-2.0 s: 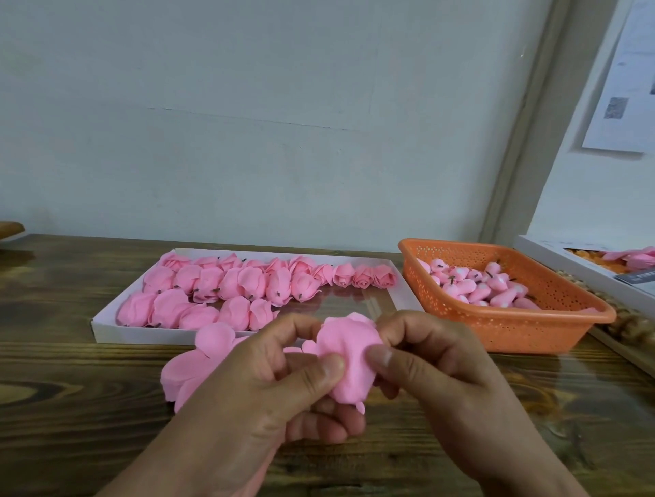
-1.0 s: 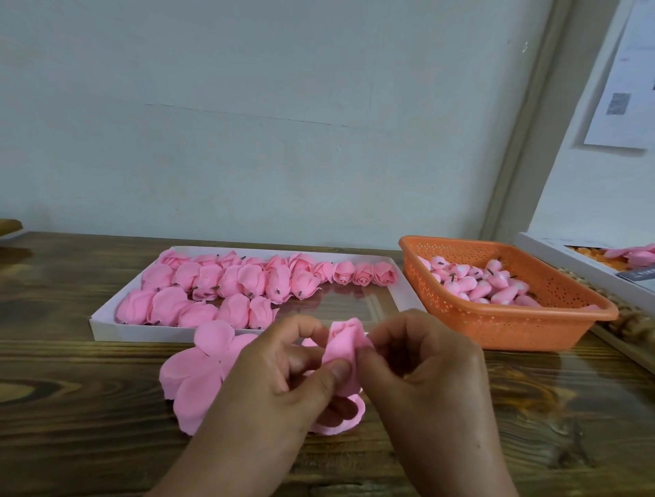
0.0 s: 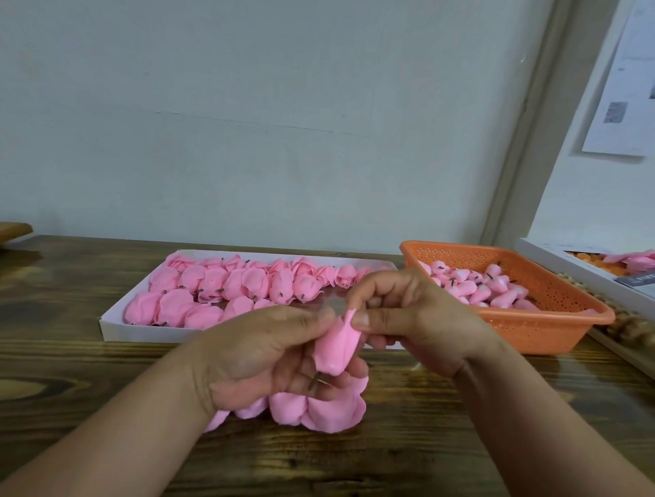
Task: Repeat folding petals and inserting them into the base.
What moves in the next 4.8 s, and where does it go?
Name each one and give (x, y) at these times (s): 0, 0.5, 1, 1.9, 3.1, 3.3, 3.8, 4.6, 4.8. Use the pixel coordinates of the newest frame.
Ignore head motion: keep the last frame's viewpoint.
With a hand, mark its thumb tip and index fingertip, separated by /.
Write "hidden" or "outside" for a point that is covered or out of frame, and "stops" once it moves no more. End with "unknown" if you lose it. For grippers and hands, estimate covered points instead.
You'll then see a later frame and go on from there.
pink rose bud with stem: (337, 345) (343, 356) (309, 310) (325, 322) (389, 319) (389, 320) (387, 321) (363, 326) (366, 319)
pink five-petal sheet: (327, 400) (327, 400) (327, 400) (327, 400) (327, 400) (313, 375) (314, 371) (337, 344) (343, 336)
left hand: (338, 313)/(361, 348) (363, 316)/(415, 377) (351, 296)/(355, 321) (355, 328)/(359, 341) (299, 351)/(292, 370) (298, 349)/(292, 362) (296, 342)/(295, 342) (329, 310)/(343, 321) (325, 298)/(355, 317)
right hand: (349, 322)/(347, 320) (347, 320)/(344, 318) (347, 350)/(347, 332) (335, 349)/(345, 303) (391, 305)/(394, 311) (390, 307)/(393, 314) (388, 308)/(389, 313) (368, 314)/(371, 318) (370, 308)/(374, 312)

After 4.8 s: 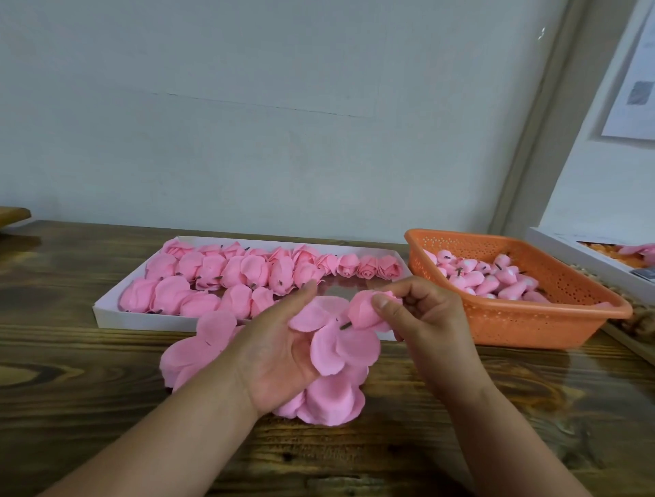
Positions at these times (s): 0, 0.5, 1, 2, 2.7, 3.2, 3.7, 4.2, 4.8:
pink rose bud with stem: (366, 309) (373, 301) (364, 307) (347, 324) (353, 323) (356, 318) (343, 337) (350, 330) (358, 330)
pink five-petal sheet: (336, 330) (340, 319) (322, 313) (322, 317) (326, 335) (334, 319) (324, 328) (342, 339) (345, 343)
left hand: (324, 287)/(356, 307) (330, 307)/(349, 311) (314, 303)/(333, 308) (356, 339)/(355, 327) (357, 343)/(361, 347) (338, 322)/(355, 325) (326, 317)/(344, 337) (352, 335)/(373, 343) (352, 332)/(370, 326)
right hand: (371, 299)/(375, 302) (382, 286)/(380, 287) (371, 297)/(369, 296) (353, 318)/(336, 314) (351, 331)/(355, 293) (362, 311)/(365, 320) (347, 335)/(350, 338) (352, 334)/(354, 333) (354, 335)/(346, 307)

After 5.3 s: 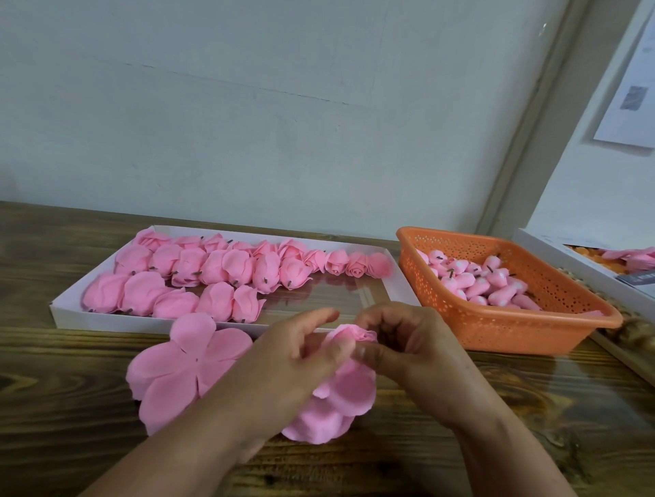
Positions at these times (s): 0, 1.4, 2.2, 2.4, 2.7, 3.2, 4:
pink rose bud with stem: (350, 340) (361, 344) (357, 340) (354, 342) (359, 342) (380, 337) (380, 332)
pink five-petal sheet: (346, 375) (354, 363) (350, 372) (346, 372) (348, 373) (354, 369) (360, 359)
left hand: (356, 325)/(358, 312) (340, 371)/(363, 347) (346, 339)/(375, 328) (346, 344)/(365, 343) (356, 347)/(380, 345) (319, 314)/(351, 344) (349, 356)/(342, 323)
right hand: (350, 344)/(350, 342) (361, 335)/(372, 342) (362, 333)/(362, 338) (355, 337)/(359, 340) (374, 352)/(361, 333) (399, 336)/(385, 327) (381, 337)/(373, 331)

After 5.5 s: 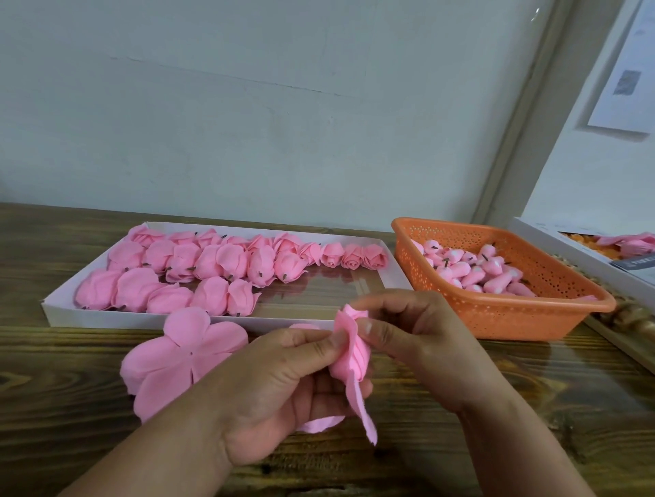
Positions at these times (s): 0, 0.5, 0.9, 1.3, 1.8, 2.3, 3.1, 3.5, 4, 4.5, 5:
pink rose bud with stem: (351, 344) (325, 299) (327, 304) (326, 311) (310, 309) (312, 311) (315, 316) (323, 314) (334, 319) (340, 328) (360, 354)
pink five-petal sheet: (352, 364) (329, 318) (331, 323) (329, 328) (321, 322) (322, 325) (323, 324) (334, 319) (340, 322) (344, 332) (362, 360)
left hand: (356, 330)/(373, 356) (320, 294)/(352, 307) (333, 303)/(355, 321) (335, 317)/(349, 339) (316, 304)/(338, 312) (320, 305)/(343, 318) (322, 306)/(336, 326) (321, 305)/(349, 319) (338, 315)/(362, 322) (350, 329)/(354, 345) (365, 348)/(376, 369)
right hand: (352, 325)/(338, 314) (329, 400)/(339, 295) (319, 384)/(329, 301) (312, 367)/(328, 313) (332, 330)/(337, 328) (346, 335)/(346, 344) (325, 340)/(314, 300) (339, 323)/(324, 315) (352, 301)/(345, 310) (346, 305)/(360, 327) (363, 327)/(336, 271)

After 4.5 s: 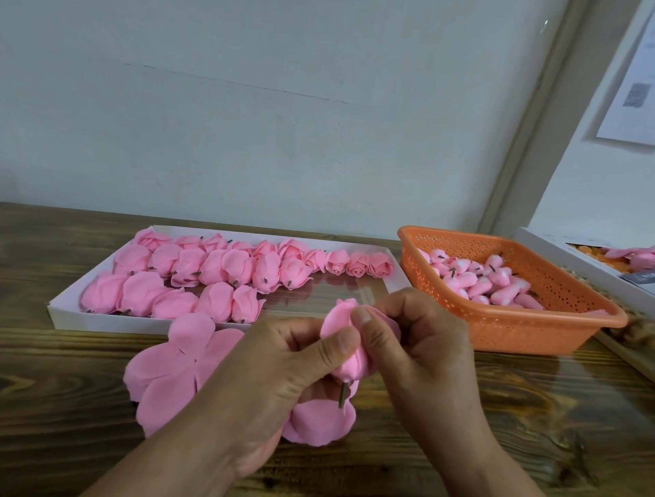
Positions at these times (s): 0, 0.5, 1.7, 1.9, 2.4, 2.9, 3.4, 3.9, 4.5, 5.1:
pink rose bud with stem: (348, 340) (370, 368) (345, 326) (346, 322) (344, 323) (345, 319) (352, 329) (350, 332) (352, 342) (358, 347)
pink five-petal sheet: (352, 344) (372, 374) (345, 329) (346, 325) (344, 326) (345, 323) (352, 333) (354, 338) (358, 346) (359, 350)
left hand: (360, 342)/(362, 357) (375, 362)/(385, 382) (336, 332)/(363, 333) (334, 323)/(367, 325) (338, 322)/(372, 316) (342, 297)/(375, 316) (342, 331)/(376, 332) (343, 332)/(374, 333) (347, 345)/(373, 345) (353, 353)/(381, 347)
right hand: (355, 316)/(368, 339) (374, 340)/(345, 282) (391, 290)/(377, 280) (384, 328)/(374, 325) (352, 344)/(344, 333) (373, 324)/(369, 321) (363, 322)/(368, 302) (367, 369)/(371, 332) (368, 341)/(365, 345) (360, 330)/(366, 307)

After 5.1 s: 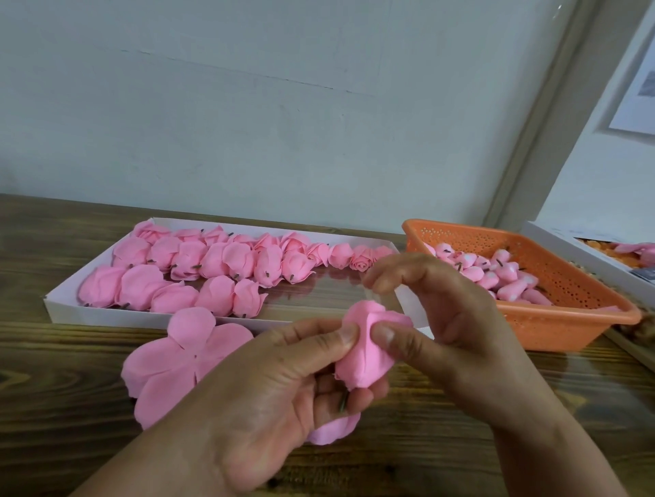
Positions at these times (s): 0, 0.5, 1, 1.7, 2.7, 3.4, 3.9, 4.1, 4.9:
pink rose bud with stem: (365, 344) (368, 356) (358, 340) (348, 324) (347, 332) (356, 350) (335, 329) (340, 327) (340, 353)
pink five-petal sheet: (366, 348) (372, 358) (359, 343) (349, 327) (347, 336) (356, 354) (335, 333) (340, 331) (340, 353)
left hand: (361, 352)/(390, 344) (373, 355)/(398, 361) (358, 345)/(376, 341) (341, 325)/(369, 334) (345, 337)/(371, 341) (351, 347)/(363, 354) (334, 330)/(347, 324) (339, 329)/(347, 311) (378, 366)/(372, 366)
right hand: (368, 327)/(374, 302) (384, 357)/(371, 344) (351, 319)/(371, 330) (399, 302)/(386, 291) (357, 295)/(355, 327) (354, 292)/(353, 336) (346, 326)/(350, 324) (348, 321)/(353, 309) (356, 332)/(356, 338)

